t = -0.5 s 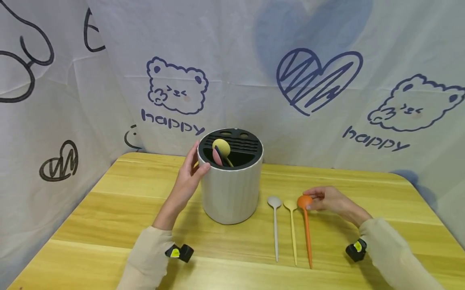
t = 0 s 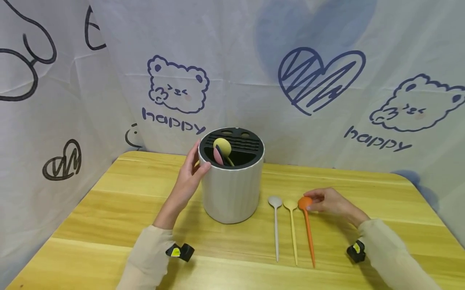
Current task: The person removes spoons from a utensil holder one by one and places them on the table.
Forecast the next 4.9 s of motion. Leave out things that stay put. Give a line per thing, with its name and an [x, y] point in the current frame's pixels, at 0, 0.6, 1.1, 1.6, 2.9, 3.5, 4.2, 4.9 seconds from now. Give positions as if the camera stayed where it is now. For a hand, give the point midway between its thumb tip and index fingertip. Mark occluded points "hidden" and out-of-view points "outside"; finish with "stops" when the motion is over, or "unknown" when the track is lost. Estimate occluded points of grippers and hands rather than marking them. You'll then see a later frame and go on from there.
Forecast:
right hand: [299, 199] [299, 198] [300, 197] [302, 193] [282, 167] [259, 144] [232, 140] [223, 142]

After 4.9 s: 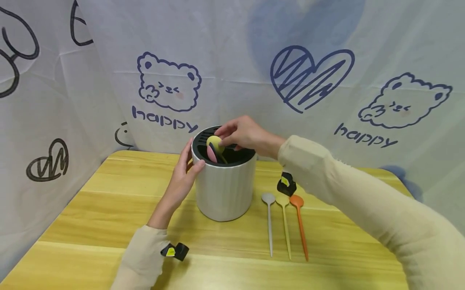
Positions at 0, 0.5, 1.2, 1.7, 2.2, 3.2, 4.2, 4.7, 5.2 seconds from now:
yellow spoon: [215, 144] [216, 145] [222, 141] [230, 134] [234, 119] [231, 107] [240, 107] [247, 117] [260, 124]
right hand: [216, 141] [216, 142] [223, 138] [231, 130] [235, 116] [235, 104] [242, 102] [248, 116] [257, 125]

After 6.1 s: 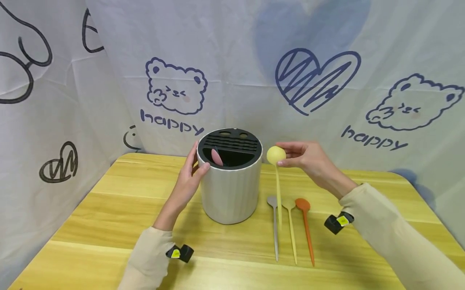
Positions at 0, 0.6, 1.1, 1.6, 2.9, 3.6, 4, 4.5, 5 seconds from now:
yellow spoon: [276, 157] [294, 166] [307, 187] [314, 198] [320, 208] [319, 206] [321, 212] stops
right hand: [272, 154] [291, 170] [304, 183] [312, 191] [313, 201] [312, 199] [313, 197] [311, 187] [290, 187]

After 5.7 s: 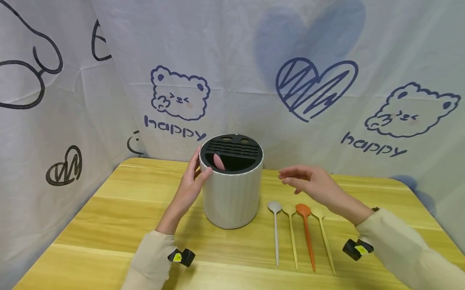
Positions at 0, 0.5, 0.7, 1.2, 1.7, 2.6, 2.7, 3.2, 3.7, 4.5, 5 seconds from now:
dark blue spoon: hidden hidden hidden [221, 160] [221, 159] [224, 158] [224, 157] [226, 155] [233, 147] [239, 132] [243, 122]
right hand: [277, 175] [256, 158] [246, 156] [227, 160] [220, 161] [223, 159] [223, 159] [228, 154] [235, 144] [241, 129] [245, 120]

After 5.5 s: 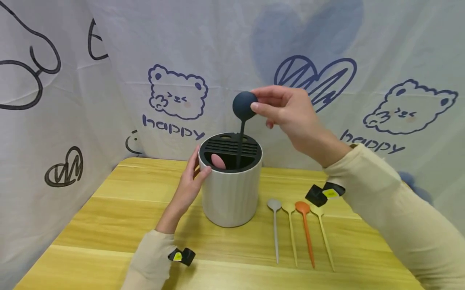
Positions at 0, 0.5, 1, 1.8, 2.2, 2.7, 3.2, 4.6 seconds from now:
dark blue spoon: [245, 106] [253, 90] [256, 104] [259, 136] [264, 147] [268, 160] [270, 168] [317, 195]
right hand: [248, 104] [256, 85] [258, 99] [257, 135] [262, 146] [265, 158] [268, 165] [311, 189]

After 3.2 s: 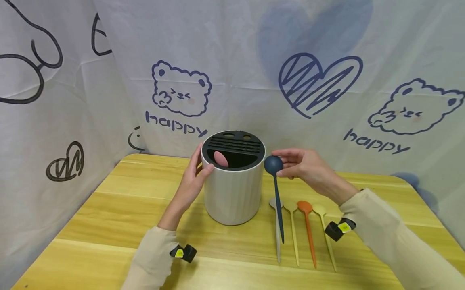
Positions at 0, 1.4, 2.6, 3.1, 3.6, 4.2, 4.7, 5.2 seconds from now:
dark blue spoon: [273, 166] [320, 194] [335, 207] [336, 210] [335, 210] stops
right hand: [271, 164] [314, 188] [328, 202] [329, 206] [328, 206] [328, 203] [327, 193] [299, 178]

